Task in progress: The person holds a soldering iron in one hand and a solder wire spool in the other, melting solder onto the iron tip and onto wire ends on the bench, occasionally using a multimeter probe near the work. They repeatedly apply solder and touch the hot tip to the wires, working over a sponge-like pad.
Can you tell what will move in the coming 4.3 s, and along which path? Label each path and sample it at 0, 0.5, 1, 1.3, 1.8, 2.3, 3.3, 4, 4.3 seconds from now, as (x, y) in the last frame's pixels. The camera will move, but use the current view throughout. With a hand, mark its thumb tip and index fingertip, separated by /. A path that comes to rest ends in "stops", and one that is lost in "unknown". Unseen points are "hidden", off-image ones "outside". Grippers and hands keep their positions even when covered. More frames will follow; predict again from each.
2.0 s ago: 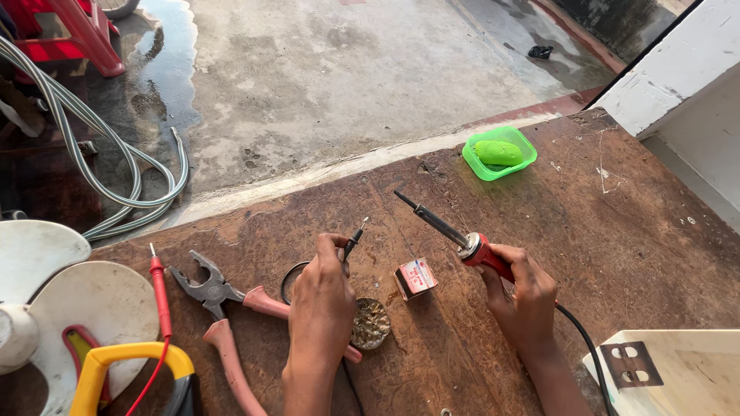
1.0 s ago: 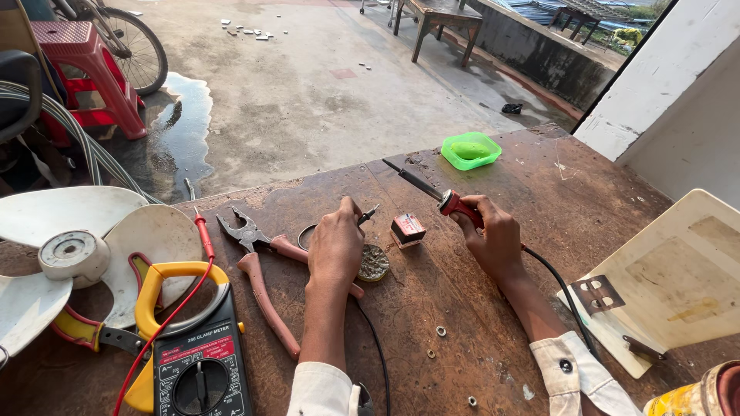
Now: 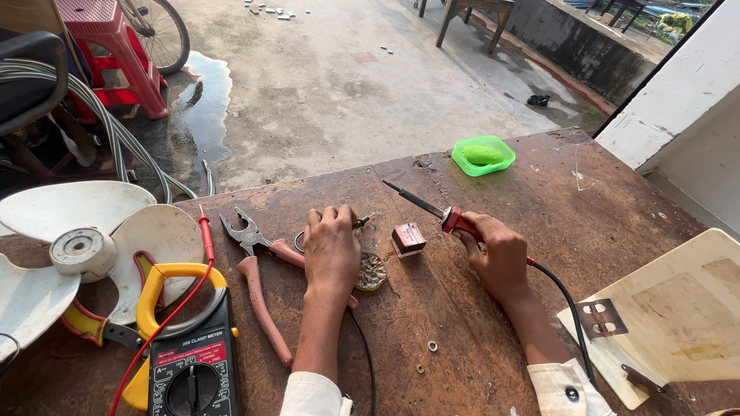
black multimeter probe: (357, 224) (361, 222) (356, 214) (344, 211) (345, 218) stops
left hand: (344, 235)/(348, 220) (352, 227)/(356, 219) (354, 221)/(352, 213) (344, 221)/(341, 210) stops

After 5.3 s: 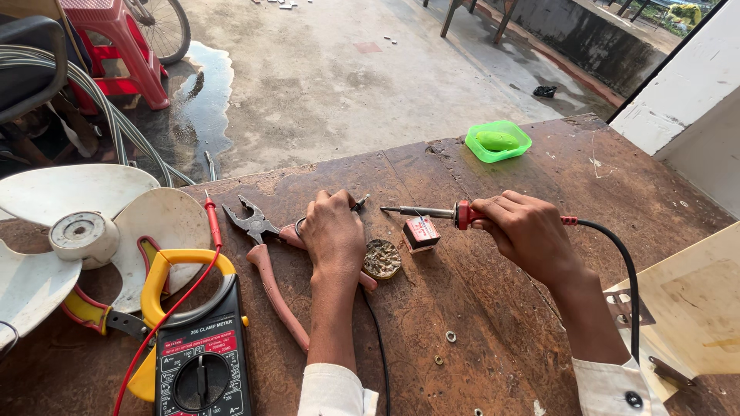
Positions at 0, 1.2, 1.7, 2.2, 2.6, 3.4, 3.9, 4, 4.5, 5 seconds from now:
red-handled soldering iron: (464, 215) (475, 199) (475, 196) (471, 197) (474, 198) (481, 198) stops
red multimeter probe: (214, 222) (214, 222) (218, 207) (209, 202) (343, 191) (366, 209) (329, 230) (334, 226) (361, 212) (360, 211)
left hand: (346, 215)/(347, 207) (339, 187)/(332, 175) (241, 220)/(223, 221) (218, 220)/(196, 216) (325, 204)/(336, 185) (357, 216)/(358, 186) (407, 210)/(408, 199) (413, 215)/(414, 204) (393, 200)/(389, 200) (389, 201)/(384, 201)
right hand: (476, 221)/(474, 204) (485, 208)/(493, 198) (482, 207)/(493, 198) (477, 208)/(488, 200) (478, 208)/(490, 200) (405, 254)/(432, 219) (415, 255)/(425, 216) (415, 254)/(423, 217) (415, 259)/(421, 219) (417, 265)/(411, 221)

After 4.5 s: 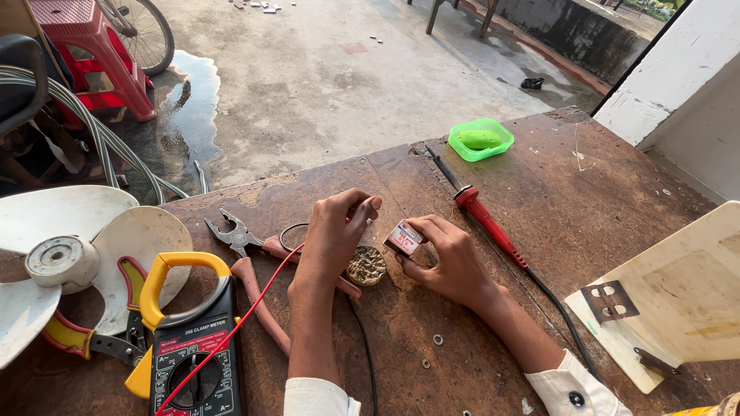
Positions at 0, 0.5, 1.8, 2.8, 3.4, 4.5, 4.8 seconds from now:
red multimeter probe: (347, 217) (346, 216) (354, 217) (355, 204) (352, 209) (354, 204) (352, 203)
left hand: (380, 203)/(376, 203) (376, 205)/(371, 204) (347, 221)/(341, 215) (350, 214)/(347, 204) (347, 217)/(345, 211) (357, 209)/(351, 202) (356, 212)/(348, 203)
right hand: (405, 260)/(409, 220) (407, 266)/(399, 223) (407, 256)/(417, 222) (467, 210)/(484, 213) (470, 220)/(478, 202) (484, 220)/(490, 200) (485, 216)/(488, 197)

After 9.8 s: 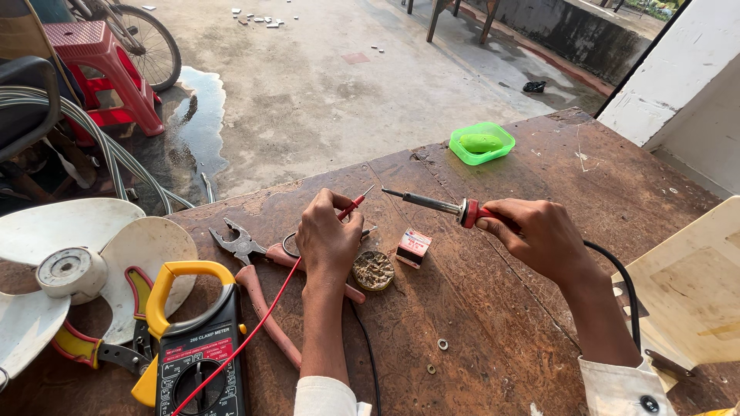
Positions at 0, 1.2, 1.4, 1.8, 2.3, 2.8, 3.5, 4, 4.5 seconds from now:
red-handled soldering iron: (468, 214) (487, 222) (489, 216) (480, 216) stops
right hand: (483, 223)/(483, 210) (501, 234)/(500, 221) (503, 226)/(503, 211) (491, 226)/(493, 210) (489, 227)/(490, 209) (490, 227)/(491, 211) (496, 227)/(496, 212) stops

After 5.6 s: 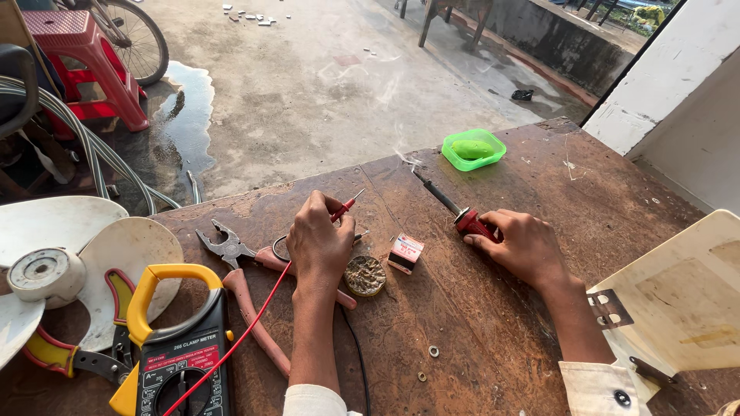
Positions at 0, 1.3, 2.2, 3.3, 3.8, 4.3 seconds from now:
red-handled soldering iron: (467, 221) (469, 219) (480, 247) (478, 250) (477, 249) (475, 244)
red multimeter probe: (342, 210) (344, 208) (354, 221) (362, 233) (356, 229) (350, 226)
left hand: (344, 215)/(336, 212) (344, 215)/(336, 212) (353, 226)/(353, 216) (357, 235)/(361, 230) (349, 230)/(354, 225) (342, 227)/(339, 219)
right hand: (467, 241)/(481, 222) (493, 261)/(505, 245) (508, 263)/(504, 248) (504, 264)/(502, 250) stops

